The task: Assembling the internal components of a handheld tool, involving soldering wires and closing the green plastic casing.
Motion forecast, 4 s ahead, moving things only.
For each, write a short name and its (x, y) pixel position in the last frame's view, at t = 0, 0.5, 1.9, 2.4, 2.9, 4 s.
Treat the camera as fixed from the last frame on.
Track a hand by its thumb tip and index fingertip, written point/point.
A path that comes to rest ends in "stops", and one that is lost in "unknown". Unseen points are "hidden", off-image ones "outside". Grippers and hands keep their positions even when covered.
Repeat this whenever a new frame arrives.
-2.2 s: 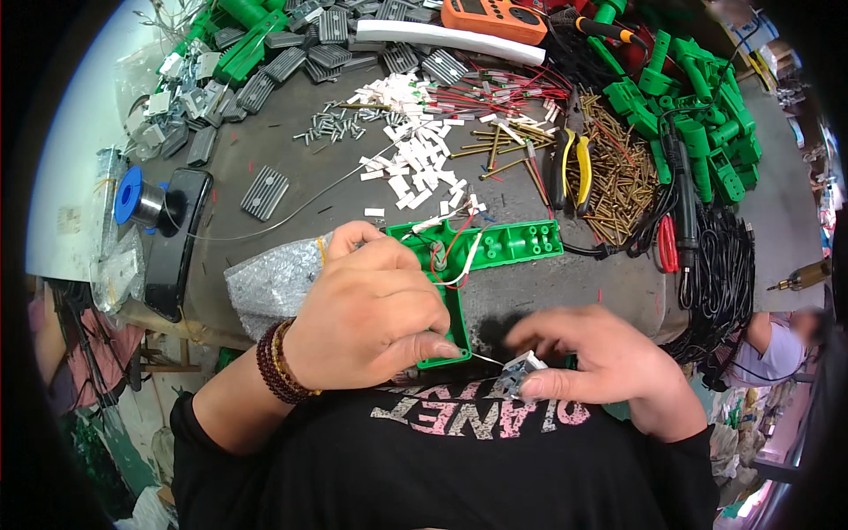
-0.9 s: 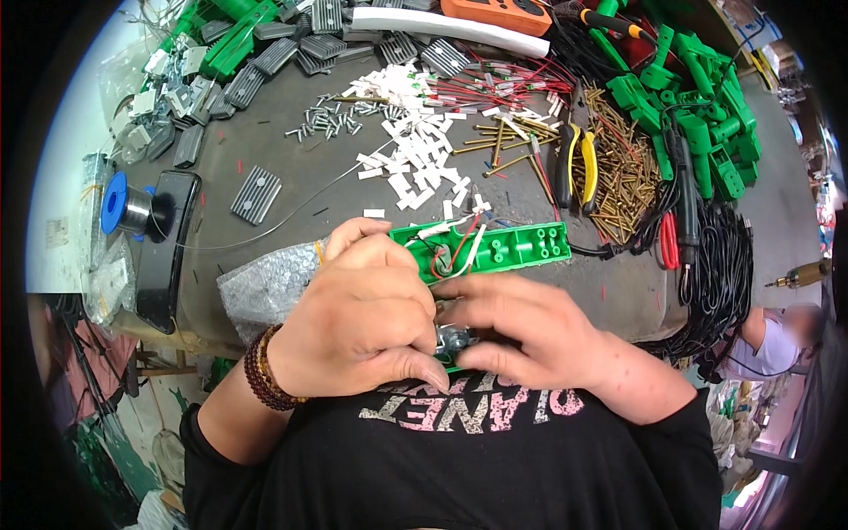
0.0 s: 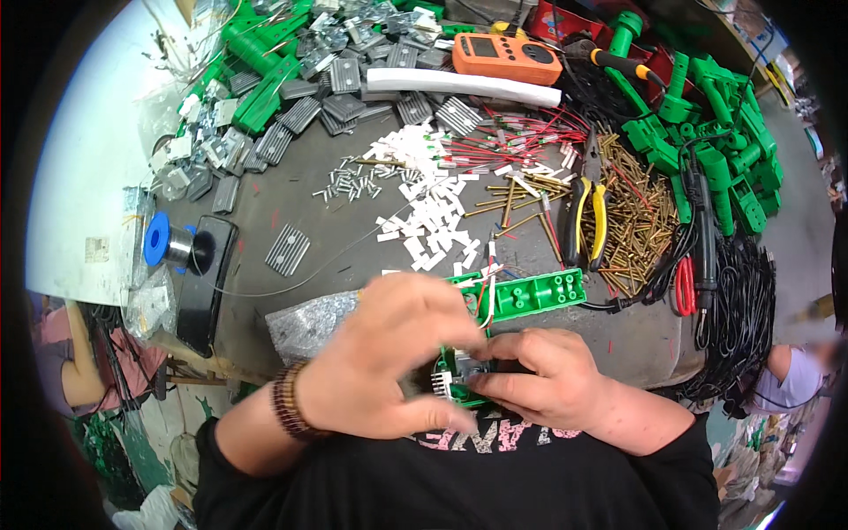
black and yellow soldering iron: (598, 57) (598, 57) (579, 255) (581, 255) (580, 255) (593, 256)
thin silver solder wire: (323, 265) hidden (259, 346) (257, 349) (251, 351) (337, 225)
left hand: (482, 399)/(463, 368) (412, 198)/(406, 190) (413, 344)/(421, 335) (421, 353)/(426, 343) (419, 349)/(422, 337) (448, 321)/(460, 305)
right hand: (489, 388)/(480, 377) (673, 111)/(679, 82) (665, 187)/(626, 182) (668, 190)/(628, 180) (667, 190)/(628, 180) (681, 194)/(641, 182)

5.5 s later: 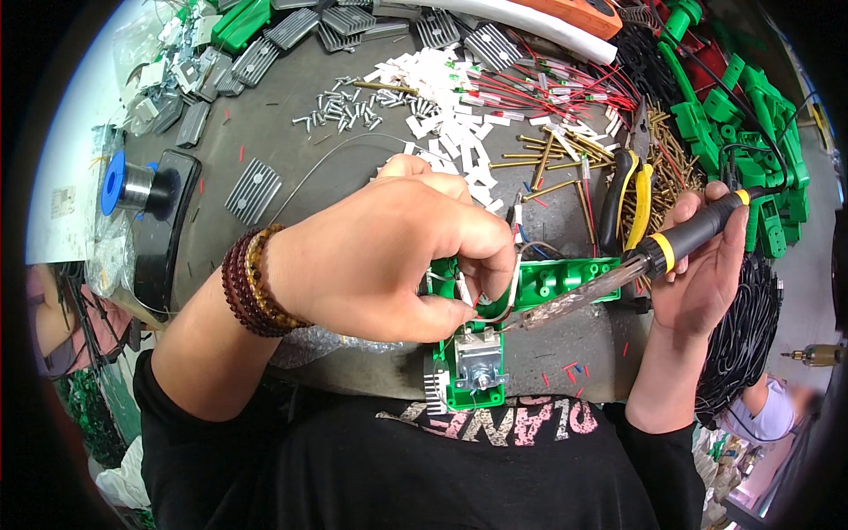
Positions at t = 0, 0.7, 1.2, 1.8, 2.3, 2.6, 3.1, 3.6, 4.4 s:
black and yellow soldering iron: (659, 253) (661, 254) (661, 256) (659, 254) (656, 260) (635, 249) (626, 248) stops
thin silver solder wire: (318, 166) (318, 166) (318, 166) (318, 166) (268, 210) (235, 246) (180, 319) (191, 310) (194, 304)
left hand: (452, 316)/(476, 298) (455, 323)/(484, 297) (451, 323)/(484, 296) (451, 321)/(487, 289) (405, 173)/(408, 103) (342, 179)/(342, 171) (414, 319)/(425, 305) (422, 324)/(431, 308) (450, 332)/(453, 310)
right hand: (746, 210)/(711, 181) (745, 215)/(714, 185) (745, 216)/(714, 185) (744, 213)/(714, 182) (745, 219)/(716, 194) (729, 208)/(697, 187) (722, 201)/(684, 182) stops

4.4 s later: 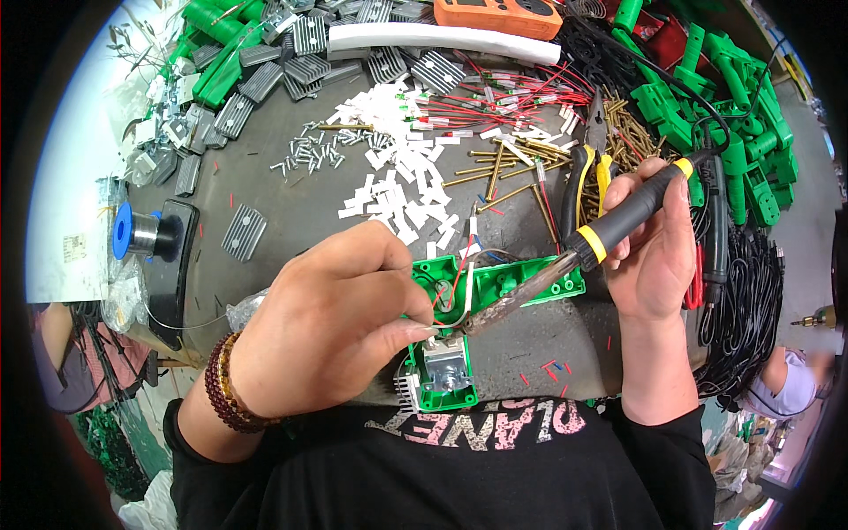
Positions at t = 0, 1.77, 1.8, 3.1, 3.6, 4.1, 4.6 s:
black and yellow soldering iron: (591, 244) (583, 245) (583, 245) (603, 252) (610, 251) (608, 256) (724, 194)
thin silver solder wire: (199, 325) hidden hidden (237, 307) stops
left hand: (414, 338)/(414, 318) (460, 214)/(440, 198) (459, 210)/(439, 190) (452, 322)/(460, 308) (451, 321)/(452, 308) (446, 334)/(452, 322) (452, 338)/(458, 327)
right hand: (687, 178)/(642, 160) (680, 179)/(640, 165) (680, 179)/(639, 164) (702, 191)/(661, 170) (708, 194)/(670, 171) (712, 199)/(669, 173) (812, 228)/(789, 170)

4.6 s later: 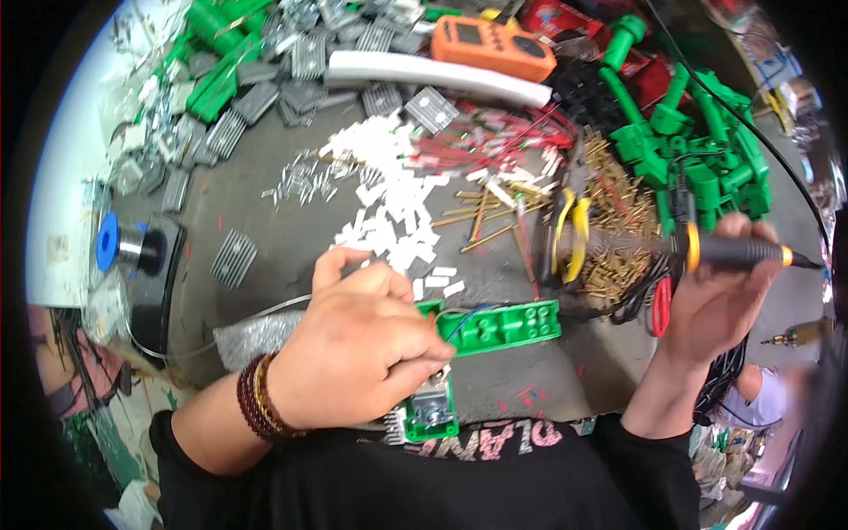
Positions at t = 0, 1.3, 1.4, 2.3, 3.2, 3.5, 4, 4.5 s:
green casing half with bubble-wrapped head: (457, 331) (477, 333) (482, 327) (457, 336) stops
black and yellow soldering iron: (692, 248) hidden hidden (629, 88) stops
left hand: (432, 371)/(437, 360) (375, 380)/(391, 371) (367, 385)/(382, 373) (415, 376)/(425, 369) (418, 373)/(429, 362) (370, 364)/(382, 360) (385, 379)/(391, 382) (393, 382)/(395, 377)
right hand: (780, 270)/(761, 217) (544, 366)/(555, 338) (548, 351)/(563, 318) (449, 438)/(421, 420) (443, 431)/(424, 420) (449, 432)/(423, 421) (440, 430)/(431, 424) (440, 433)/(428, 424)

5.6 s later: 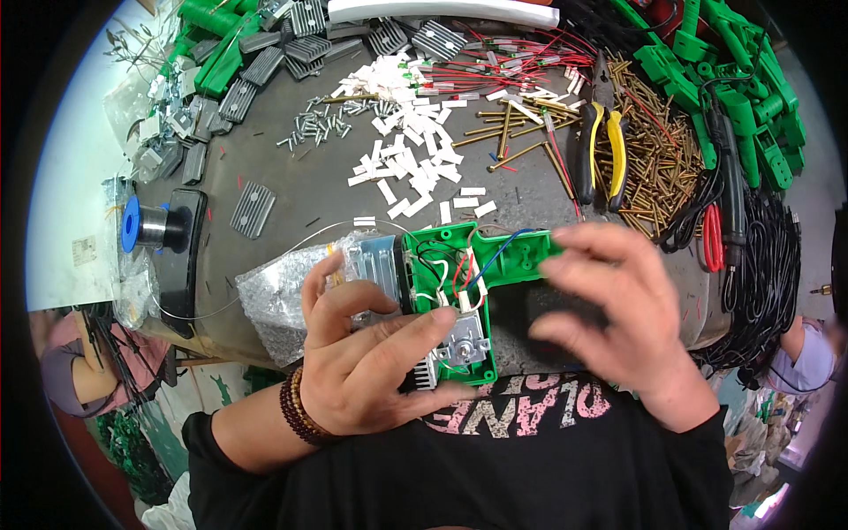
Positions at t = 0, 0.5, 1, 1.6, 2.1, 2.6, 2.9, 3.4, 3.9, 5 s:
green casing half with bubble-wrapped head: (453, 268) (456, 269) (444, 254) (475, 290) (471, 293) stops
small metal switch component: (462, 339) (462, 339) (461, 349) (460, 360) (468, 359) (475, 361) (475, 361) (475, 361) (475, 361) hidden
green plastic casing cover: hidden hidden hidden hidden hidden hidden hidden hidden (679, 81) (733, 310)
black power cord: hidden (623, 245) (621, 225) (590, 267) (572, 269) (625, 272) stops
left hand: (465, 394)/(447, 310) (408, 373)/(470, 369) (275, 339)/(294, 185) (413, 427)/(447, 385) (453, 382)/(451, 338) (456, 382)/(475, 327) (468, 384)/(475, 318) (471, 375)/(482, 311) (445, 382)/(463, 315) (476, 365)/(497, 277)
right hand: (536, 332)/(550, 268) (618, 260)/(626, 201) (627, 245)/(638, 215) (613, 277)/(611, 265) (604, 278)/(600, 244) (473, 317)/(451, 280) (478, 309)/(451, 275) (522, 313)/(502, 287) (676, 104)/(666, 68) (688, 346)/(672, 226)

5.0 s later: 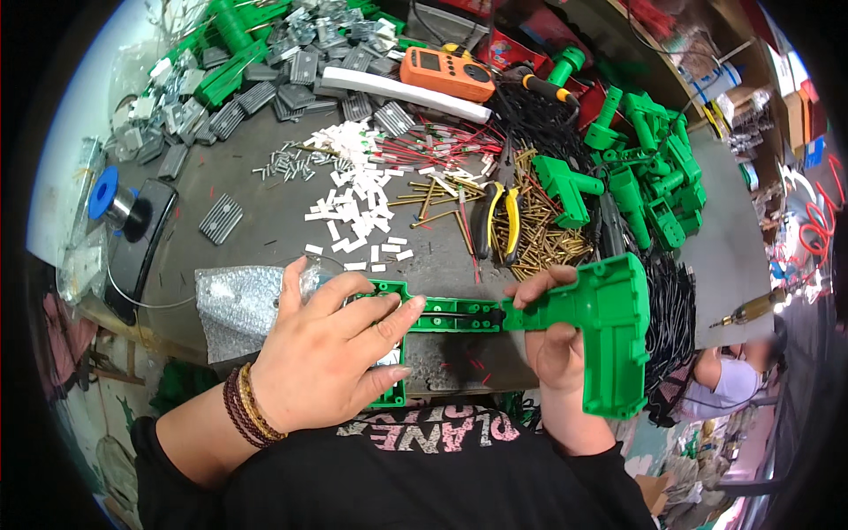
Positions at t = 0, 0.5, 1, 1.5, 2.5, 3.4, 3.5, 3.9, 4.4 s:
green casing half with bubble-wrapped head: (404, 318) hidden hidden hidden hidden (385, 343) (385, 339) (426, 340) (436, 331)
green plastic casing cover: (599, 318) (425, 335) (426, 329) (422, 335) (398, 321) (377, 328) (370, 328) (411, 330) (442, 321)
black power cord: (498, 315) (498, 315) (498, 315) (498, 315) (498, 315) (498, 315) (498, 315) (498, 315) (522, 312)
left hand: (394, 375)/(412, 301) (364, 360)/(375, 225) (350, 379)/(409, 305) (355, 386)/(397, 307) (346, 363)/(381, 318) (371, 287)/(374, 259) (394, 281)/(412, 231) (441, 315)/(473, 228) (448, 335)/(462, 288)
right hand: (563, 344)/(546, 267) (439, 335)/(444, 282) (457, 325)/(455, 278) (463, 331)/(457, 284) (390, 390)/(357, 388) (417, 269)/(433, 284) (415, 274)/(425, 281) (440, 277)/(437, 271) (534, 273)/(546, 270)

